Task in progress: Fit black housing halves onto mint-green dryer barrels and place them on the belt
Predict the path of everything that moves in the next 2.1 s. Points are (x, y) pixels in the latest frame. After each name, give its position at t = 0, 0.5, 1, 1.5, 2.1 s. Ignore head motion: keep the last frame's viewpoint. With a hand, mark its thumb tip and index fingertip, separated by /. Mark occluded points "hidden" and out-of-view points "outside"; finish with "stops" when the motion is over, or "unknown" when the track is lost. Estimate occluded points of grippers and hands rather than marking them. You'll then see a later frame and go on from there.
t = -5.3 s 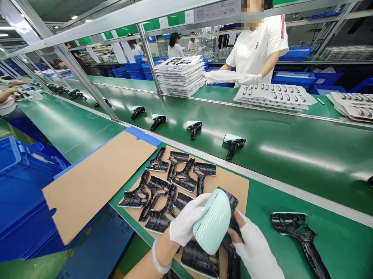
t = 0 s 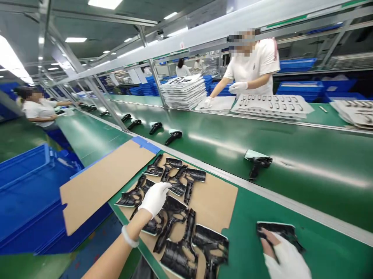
mint and black dryer housing half: (178, 183) (176, 180) (149, 177) (163, 182) (176, 207)
mint and black dryer housing half: (194, 179) (193, 178) (194, 179) (223, 212) (201, 209)
left hand: (170, 188)/(174, 189) (171, 187)/(171, 188) (148, 177)/(147, 182) (164, 193)/(161, 184) (176, 191)/(191, 186)

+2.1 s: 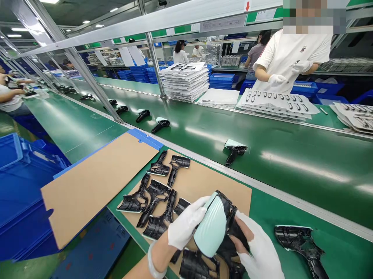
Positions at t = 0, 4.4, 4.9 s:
mint and black dryer housing half: (210, 226) (250, 261) (244, 256)
mint and black dryer housing half: (230, 221) (262, 253) (255, 250)
left hand: (208, 205)/(219, 196) (219, 220)/(230, 204) outside/(224, 200)

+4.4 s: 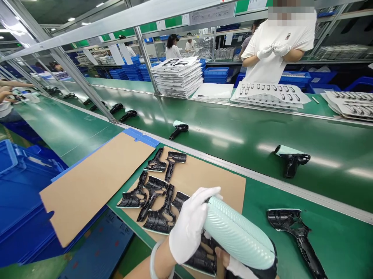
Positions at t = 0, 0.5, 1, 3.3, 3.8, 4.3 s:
mint and black dryer housing half: (234, 236) (232, 234) (229, 237) (196, 130) stops
mint and black dryer housing half: (245, 229) (243, 228) (244, 232) (196, 130) stops
mint and black dryer housing half: (155, 163) (155, 163) (155, 163) (149, 160) (135, 169) (173, 180)
mint and black dryer housing half: (174, 161) (174, 161) (174, 161) (174, 161) (182, 155) (221, 191)
left hand: (207, 204)/(219, 190) (239, 260)/(215, 187) (235, 262)/(213, 186) (147, 161)/(148, 164) (126, 168)/(119, 163) (170, 187)/(167, 176)

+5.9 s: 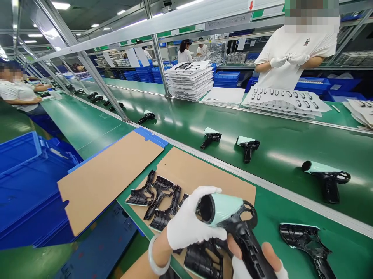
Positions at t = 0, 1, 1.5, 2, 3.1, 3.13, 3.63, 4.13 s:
mint and black dryer housing half: (226, 213) (237, 234) (242, 239) (246, 249) (244, 249) (244, 250) (250, 243) (267, 166)
mint and black dryer housing half: (232, 216) (242, 224) (245, 228) (251, 239) (256, 247) (255, 247) (254, 242) (266, 167)
left hand: (227, 241)/(216, 191) (205, 201)/(217, 192) (237, 255)/(217, 192) (243, 266)/(222, 194) (232, 233)/(225, 193) (238, 240)/(225, 193) (242, 246)/(228, 193) (216, 214)/(217, 205)

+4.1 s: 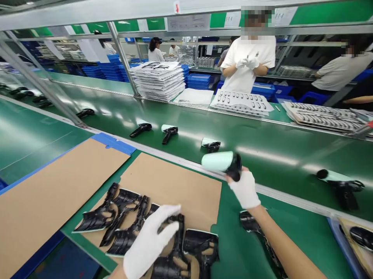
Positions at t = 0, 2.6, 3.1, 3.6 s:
mint and black dryer housing half: (223, 164) (180, 153) stops
mint and black dryer housing half: (223, 164) (180, 153) stops
mint and black dryer housing half: (171, 260) (175, 239) (177, 236) (187, 224)
mint and black dryer housing half: (201, 250) (190, 239) (194, 231) (198, 224)
left hand: (176, 220)/(180, 209) (177, 231)/(190, 224) outside/(192, 202) (189, 256)/(182, 200)
right hand: (226, 172)/(232, 166) (199, 234)/(192, 220) (203, 254)/(186, 278) (225, 256)/outside

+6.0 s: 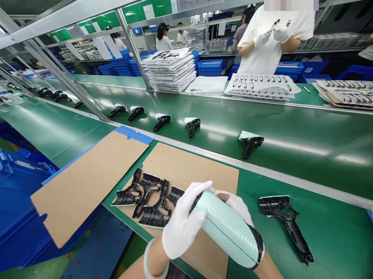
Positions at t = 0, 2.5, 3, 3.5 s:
mint and black dryer housing half: hidden (226, 130) (214, 130) (193, 130)
mint and black dryer housing half: hidden (226, 130) (214, 130) (193, 130)
mint and black dryer housing half: (156, 212) (156, 212) (156, 212) (147, 206)
left hand: (207, 207)/(212, 183) (171, 185)/(176, 187) (152, 210)/(155, 229) (145, 206)/(151, 204)
right hand: (220, 202)/(216, 206) (242, 144)/(242, 144) unknown

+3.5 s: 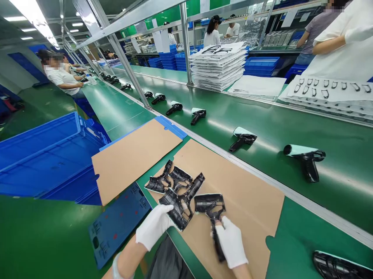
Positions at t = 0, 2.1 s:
mint and black dryer housing half: (181, 206) (241, 241)
mint and black dryer housing half: (212, 211) (279, 278)
left hand: (177, 204)/(182, 204) outside/(258, 212)
right hand: (216, 215)/(212, 222) (250, 268)/(230, 270)

